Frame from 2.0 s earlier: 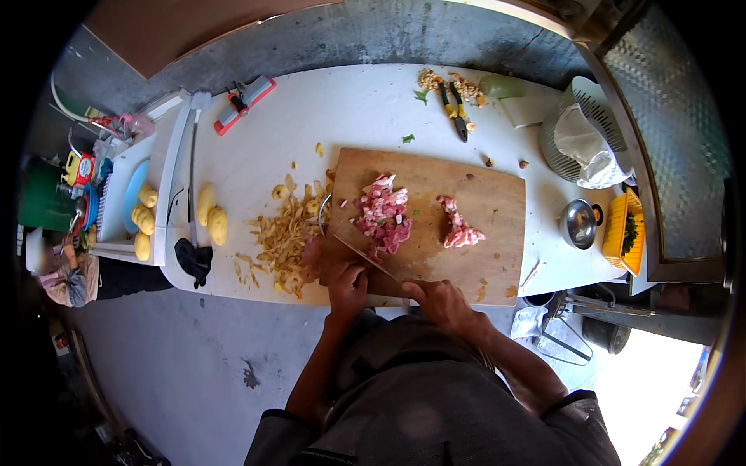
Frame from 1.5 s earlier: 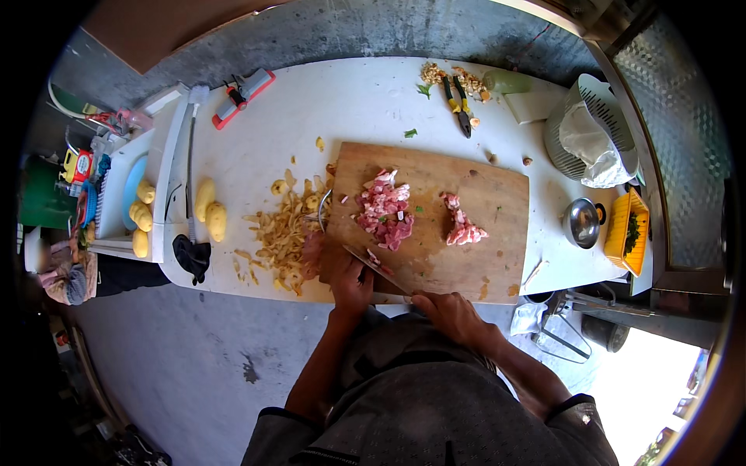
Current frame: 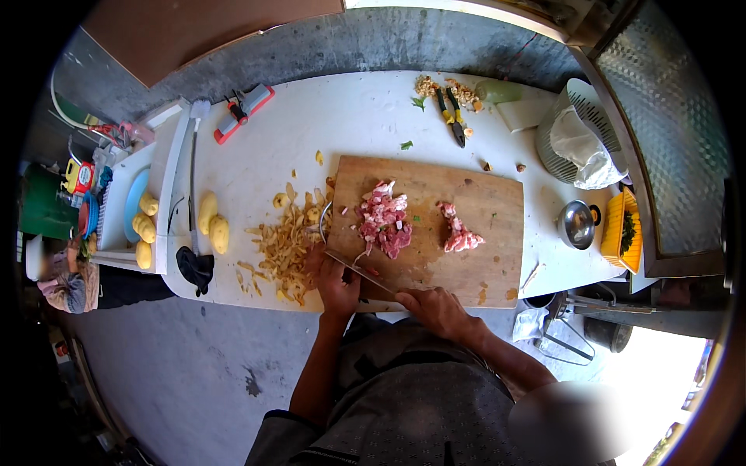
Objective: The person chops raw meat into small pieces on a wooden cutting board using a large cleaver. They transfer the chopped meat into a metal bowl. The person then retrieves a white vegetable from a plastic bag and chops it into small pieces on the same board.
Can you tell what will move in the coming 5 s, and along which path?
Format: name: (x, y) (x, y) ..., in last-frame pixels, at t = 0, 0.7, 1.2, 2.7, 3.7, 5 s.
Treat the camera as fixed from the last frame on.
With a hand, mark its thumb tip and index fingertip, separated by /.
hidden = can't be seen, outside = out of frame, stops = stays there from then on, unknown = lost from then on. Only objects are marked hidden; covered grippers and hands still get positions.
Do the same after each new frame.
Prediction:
large steel cleaver: (366, 276) (385, 255) (384, 258) (398, 255) (424, 268) (467, 298)
left hand: (356, 270)/(352, 263) (349, 267)/(345, 258) (358, 257)/(358, 248) (362, 246)/(362, 237) (396, 230)/(396, 229) (431, 222)/(437, 200)
right hand: (402, 296)/(401, 294) (420, 290)/(412, 274) (416, 287)/(411, 278) (428, 285)/(428, 273) (435, 294)/(448, 280) (480, 340)/(491, 322)

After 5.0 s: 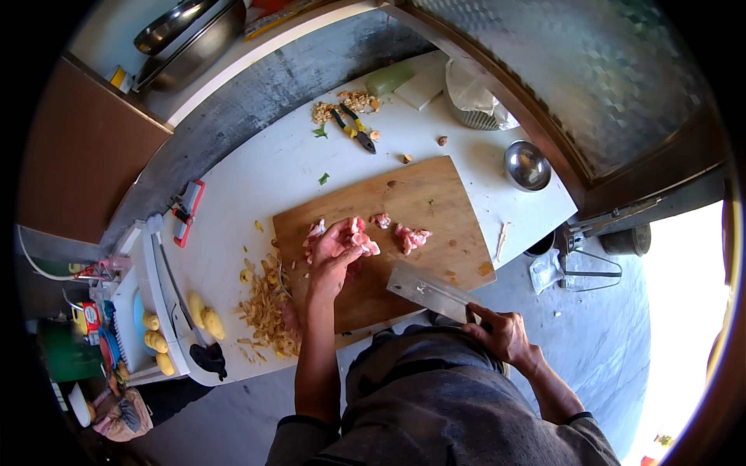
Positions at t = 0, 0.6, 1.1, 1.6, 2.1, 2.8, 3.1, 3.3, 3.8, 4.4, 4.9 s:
large steel cleaver: (436, 295) (393, 295) (361, 305) (338, 293) (357, 293) (324, 294) (336, 283) (340, 305) (346, 301) (341, 308) (349, 309)
strip of raw fatty meat: (360, 239) (337, 304) (336, 303) (337, 295) (342, 301) (335, 302) (339, 300) (336, 300) (341, 298) stops
left hand: (362, 244)/(360, 220) (344, 304)/(334, 303) (345, 302)/(339, 287) (346, 299)/(342, 285) (347, 303)/(343, 295) (342, 302)/(342, 292) (341, 305)/(341, 296) stops
right hand: (465, 330)/(473, 306) (432, 320)/(435, 306) (399, 322)/(402, 316) (382, 313)/(381, 305) (393, 312)/(394, 309) (359, 313)/(365, 307) (375, 308)/(377, 300) (378, 317)/(383, 312) (381, 317)/(387, 315) (383, 322)/(391, 318) (386, 322)/(391, 319)

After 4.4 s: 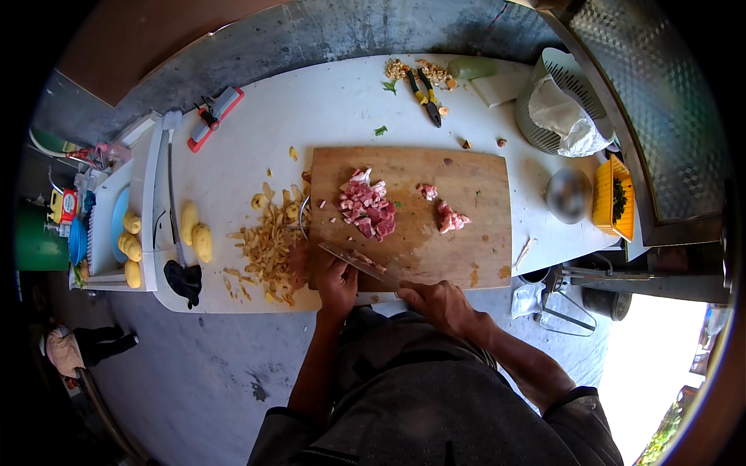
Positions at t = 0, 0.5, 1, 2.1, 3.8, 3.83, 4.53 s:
large steel cleaver: (364, 266) (370, 269) (352, 236) (359, 253) (380, 273) (380, 273) (356, 240)
strip of raw fatty meat: (359, 259) (360, 261) (355, 256) (362, 251) (379, 257) (379, 257) (381, 251)
right hand: (407, 292)/(410, 290) (408, 293)/(408, 292) (390, 270)/(391, 266) (396, 281)/(402, 285) (422, 300)/(421, 301) (423, 300)/(422, 302) (393, 272)/(394, 270)

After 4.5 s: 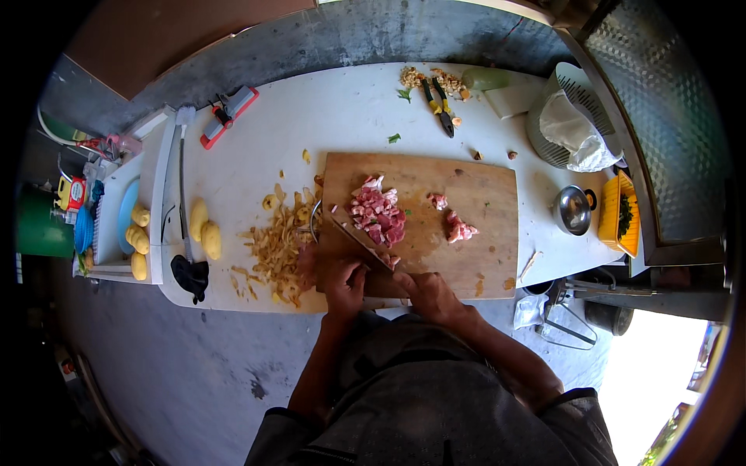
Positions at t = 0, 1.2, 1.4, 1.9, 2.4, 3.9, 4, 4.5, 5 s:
large steel cleaver: (366, 246) (379, 256) (393, 249) (417, 258) (418, 269) (420, 270) (422, 270) (421, 269) (449, 266)
strip of raw fatty meat: (389, 257) (390, 260) (399, 249) (420, 240) hidden hidden hidden hidden hidden
left hand: (362, 271)/(361, 262) (390, 267)/(378, 250) (393, 254)/(387, 236) (359, 209)/(360, 195) (402, 240)/(402, 241) (407, 217)/(410, 210) (407, 219)/(410, 211) (409, 242)/(410, 238) (374, 196)/(380, 191)
right hand: (400, 278)/(401, 277) (415, 291)/(414, 285) (426, 286)/(425, 281) (440, 296)/(449, 279) (429, 298)/(441, 286) (440, 309)/(448, 287) (439, 305)/(449, 288) (431, 302)/(443, 286) (465, 313)/(475, 293)

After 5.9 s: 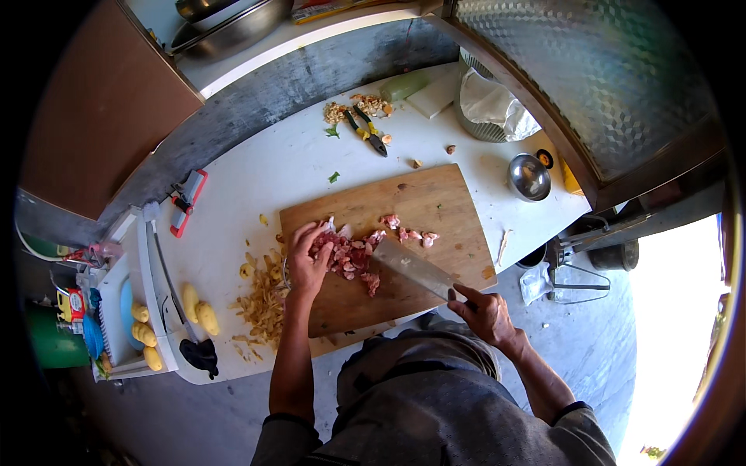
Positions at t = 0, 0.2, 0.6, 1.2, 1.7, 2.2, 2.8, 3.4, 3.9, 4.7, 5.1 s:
large steel cleaver: (417, 270) (449, 249) (430, 249) (416, 240) (378, 248) (395, 250) (444, 222) (451, 225) stops
small metal bowl: (529, 177) (529, 177) (529, 177) (529, 177) (529, 177) (529, 177) (527, 178) (525, 178) (512, 186) (402, 237) (413, 214)
pile of chopped red meat: (347, 254) (342, 253) (342, 253) (355, 251) (354, 257) (361, 255) (362, 261) (360, 264) (357, 263) (399, 232) (410, 211)
small heap of fatty meat scraps: (417, 236) (417, 236) (408, 237) (371, 242) hidden hidden hidden hidden hidden hidden hidden
left hand: (329, 244)/(321, 227) (320, 249)/(298, 233) (345, 248)/(314, 226) (328, 246)/(311, 228) (354, 254)/(323, 232) (361, 251)/(330, 225) (376, 267)/(356, 236) (370, 265)/(365, 253) (353, 261)/(350, 251) (393, 223)/(380, 207) (380, 253)/(375, 237)
right hand: (452, 306)/(459, 290) (464, 286)/(462, 289) (442, 290)/(442, 289) (437, 278)/(436, 279) (409, 277)/(414, 272) (428, 284)/(429, 273) (462, 258)/(462, 238) (504, 211)/(509, 195) (496, 218)/(498, 215) (413, 266)/(413, 261) (425, 246)/(427, 239)

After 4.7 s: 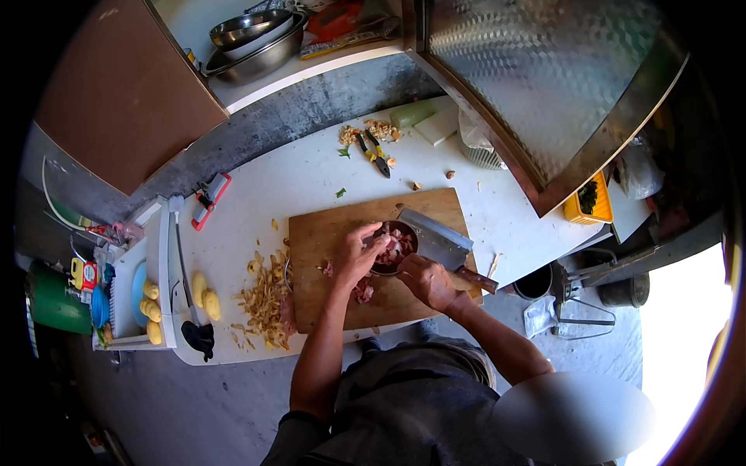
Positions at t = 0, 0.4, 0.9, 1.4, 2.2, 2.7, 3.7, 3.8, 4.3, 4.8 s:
small metal bowl: (392, 248) (403, 229) (399, 230) (386, 224) (378, 222) stops
pile of chopped red meat: (393, 246) (404, 227) (399, 229) (385, 223) (375, 220) (375, 220) (375, 220) (375, 220) (378, 218) (371, 217)
left hand: (386, 236)/(378, 221) (375, 264)/(372, 248) (383, 255)/(380, 255) (350, 260)/(347, 257) (320, 375)/(312, 361) (349, 295)/(334, 259) (365, 290)/(360, 278) (367, 285)/(361, 272) (365, 228)/(364, 204) (332, 264)/(325, 248)
right hand: (402, 278)/(402, 273) (415, 260)/(417, 254) (412, 261)/(414, 255) (400, 252)/(401, 247) (401, 260)/(399, 246) (366, 300)/(362, 258) (364, 287)/(355, 270) (365, 281)/(356, 265) (393, 215)/(384, 202) (391, 240)/(388, 235)

